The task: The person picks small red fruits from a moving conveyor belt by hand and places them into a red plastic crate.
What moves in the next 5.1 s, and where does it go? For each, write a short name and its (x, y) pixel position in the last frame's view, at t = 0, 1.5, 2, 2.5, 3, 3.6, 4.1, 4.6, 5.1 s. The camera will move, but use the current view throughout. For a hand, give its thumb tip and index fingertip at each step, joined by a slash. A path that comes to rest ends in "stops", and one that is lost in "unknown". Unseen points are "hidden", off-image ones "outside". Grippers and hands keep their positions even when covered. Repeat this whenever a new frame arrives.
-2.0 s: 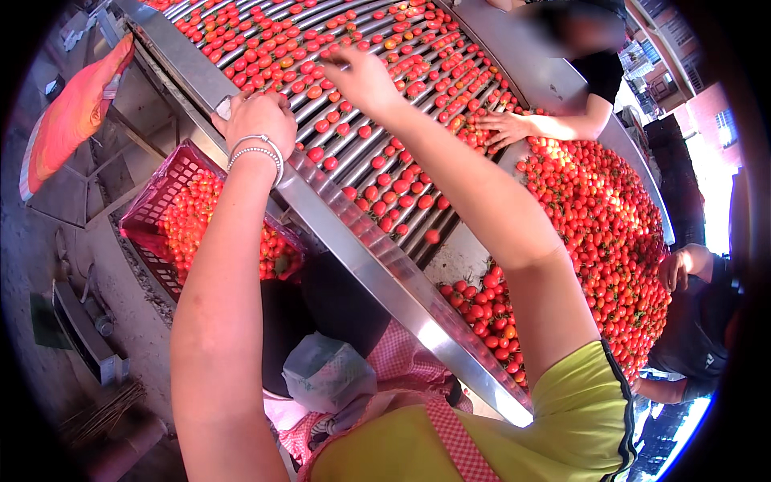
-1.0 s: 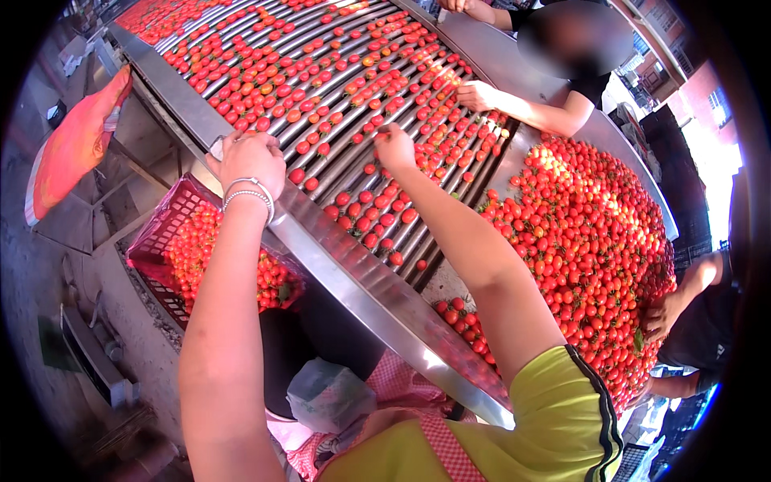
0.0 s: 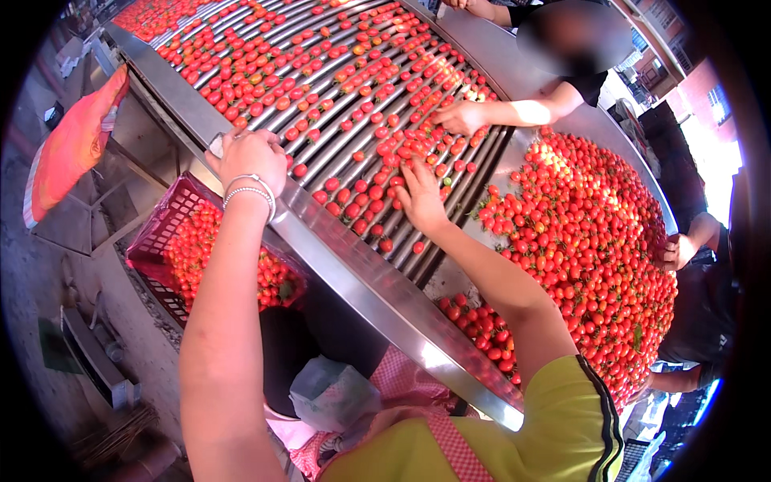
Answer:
red cherry tomato: hidden hidden hidden (402, 146) (198, 133) hidden hidden hidden hidden
left hand: (274, 149)/(273, 145) (273, 148)/(274, 145) (275, 147)/(275, 146) (274, 147)/(275, 147) (265, 147)/(250, 127) (276, 148)/(274, 147) (284, 151)/(281, 149) (271, 146)/(256, 129) (285, 144)/(286, 146)
right hand: (400, 189)/(406, 161) (361, 224)/(346, 201) (423, 170)/(430, 160) (404, 147)/(406, 143) (209, 132)/(212, 100) (399, 154)/(401, 140) (402, 136)/(404, 134) (203, 148)/(198, 138) (507, 256)/(513, 219)

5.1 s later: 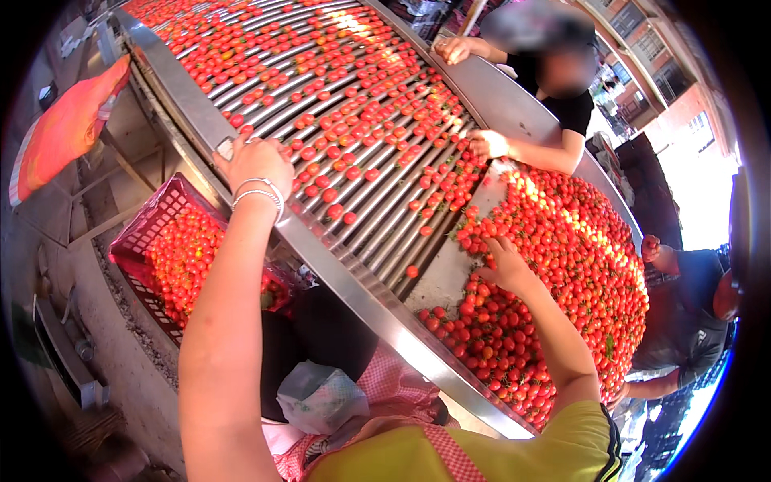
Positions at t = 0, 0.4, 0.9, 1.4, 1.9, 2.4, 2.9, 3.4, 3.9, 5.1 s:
left hand: (280, 156)/(281, 158) (278, 159)/(278, 156) (278, 162)/(276, 162) (281, 161)/(279, 162) (284, 165)/(283, 163) (287, 167)/(285, 164) (287, 170)/(284, 167) (291, 172)/(288, 169) (292, 178)/(292, 179) (323, 170)/(320, 172)
right hand: (480, 273)/(487, 240) (467, 282)/(487, 245) (421, 247)/(426, 215) (454, 244)/(473, 223) (405, 291)/(396, 283) (456, 221)/(457, 209) (357, 249)/(343, 238) (394, 246)/(393, 236) (344, 236)/(337, 224) (214, 208)/(215, 194)

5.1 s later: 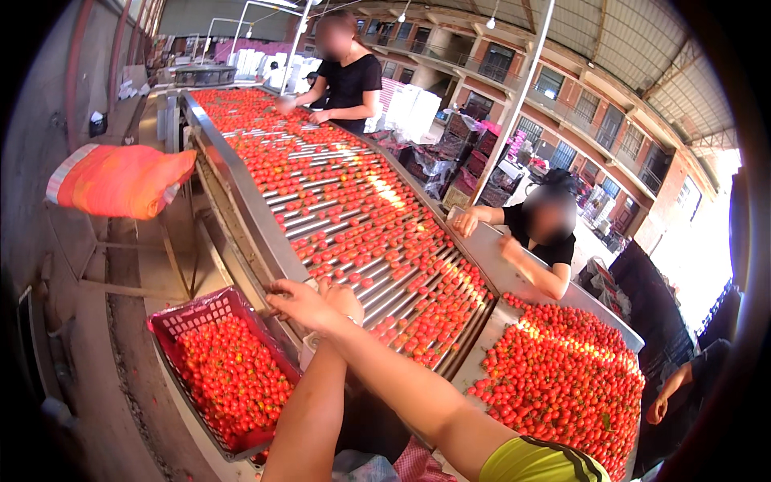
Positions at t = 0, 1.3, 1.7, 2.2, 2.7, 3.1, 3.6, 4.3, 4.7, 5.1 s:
handful of red cherry tomatoes: hidden hidden hidden hidden hidden (401, 337) (402, 303) (410, 322) (408, 333) (406, 346)
left hand: (353, 296)/(349, 298) (362, 307)/(356, 306) (347, 287)/(337, 280) (333, 290)/(330, 288) (332, 292)/(330, 289) (334, 295)/(331, 293) (334, 298)/(333, 296) (337, 298)/(335, 297) (340, 298)/(338, 299) (343, 301)/(340, 301)
right hand: (268, 298)/(267, 290) (277, 317)/(275, 304) (323, 260)/(318, 250) (385, 350)/(385, 340) (356, 351)/(353, 341) (407, 333)/(400, 332) (398, 305)/(408, 296) (412, 325)/(414, 319) (395, 314)/(390, 296) (409, 347)/(401, 329)

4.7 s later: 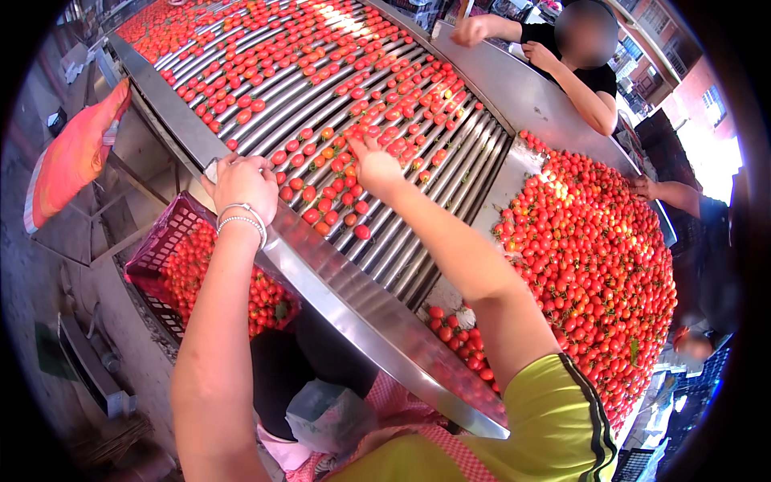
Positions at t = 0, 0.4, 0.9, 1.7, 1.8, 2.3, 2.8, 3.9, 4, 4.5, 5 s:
handful of red cherry tomatoes: (388, 191) (384, 211) (222, 154) hidden hidden hidden hidden hidden hidden hidden hidden
left hand: (266, 171)/(268, 172) (272, 173)/(273, 173) (274, 164)/(261, 149) (271, 172)/(274, 168) (272, 171)/(274, 169) (272, 170)/(270, 172) (271, 174)/(272, 174) (273, 174)/(275, 172) (273, 175)/(274, 172) (280, 177)/(278, 175) (285, 182)/(284, 180)
right hand: (367, 167)/(358, 144) (388, 212)/(374, 188) (228, 116)/(220, 130) (400, 197)/(397, 175) (394, 199)/(392, 180) (309, 155)/(317, 134) (370, 197)/(368, 188) (473, 234)/(483, 208) (471, 242)/(480, 215) (420, 301)/(410, 286) (447, 182)/(448, 174)

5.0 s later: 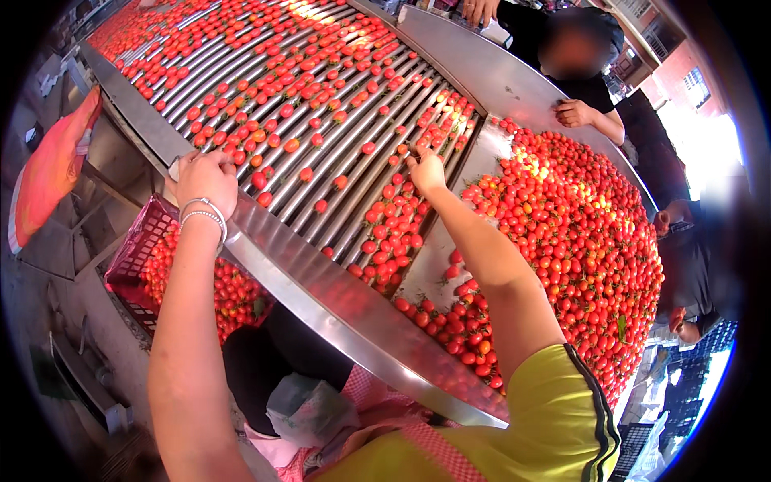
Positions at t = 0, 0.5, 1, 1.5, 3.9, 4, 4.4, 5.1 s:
red cherry tomato: hidden hidden hidden (397, 225) (165, 224) (157, 245) hidden hidden
left hand: (228, 167)/(228, 166) (230, 168)/(231, 166) (235, 172)/(236, 168) (239, 174)/(239, 170) (240, 167)/(228, 148) (239, 159)/(228, 145) (244, 169)/(246, 169) (239, 177)/(239, 174)
right hand: (407, 160)/(409, 151) (429, 186)/(430, 174) (400, 225)/(394, 209) (396, 232)/(390, 218) (200, 161)/(194, 150) (191, 165)/(190, 150) (489, 240)/(494, 210) (443, 244)/(447, 217)

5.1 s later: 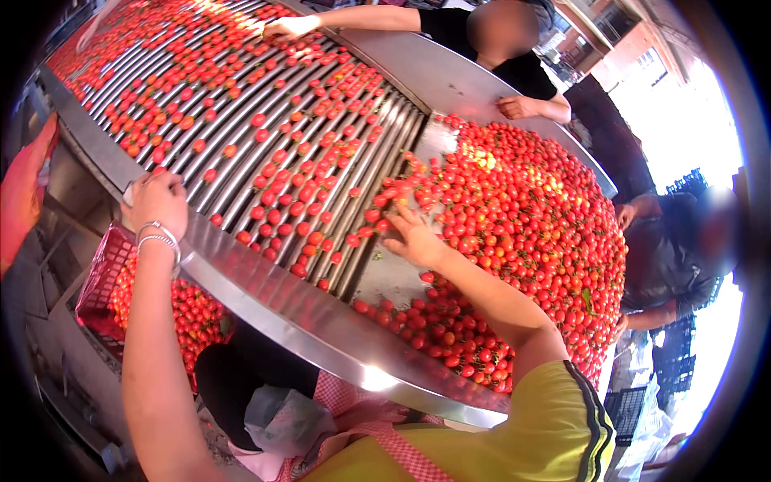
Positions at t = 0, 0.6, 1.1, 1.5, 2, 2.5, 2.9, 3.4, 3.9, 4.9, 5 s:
handful of red cherry tomatoes: hidden hidden hidden hidden hidden hidden (350, 243) (347, 236) (147, 306) hidden hidden
left hand: (176, 186)/(177, 184) (182, 190)/(184, 188) (188, 192)/(190, 188) (196, 196)/(197, 192) (203, 203)/(203, 200) (205, 205)/(201, 200) (213, 205)/(212, 201) (219, 205)/(218, 202) (220, 205)/(213, 199) (213, 208)/(211, 204) (213, 207)/(212, 204)
right hand: (389, 243)/(391, 215) (464, 217)/(460, 211) (459, 226)/(464, 213) (411, 190)/(411, 173) (404, 184)/(401, 173) (371, 223)/(365, 211) (357, 258)/(351, 249) (336, 221)/(332, 228) (192, 172)/(187, 164) (371, 282)/(361, 272) (369, 256)/(364, 242)

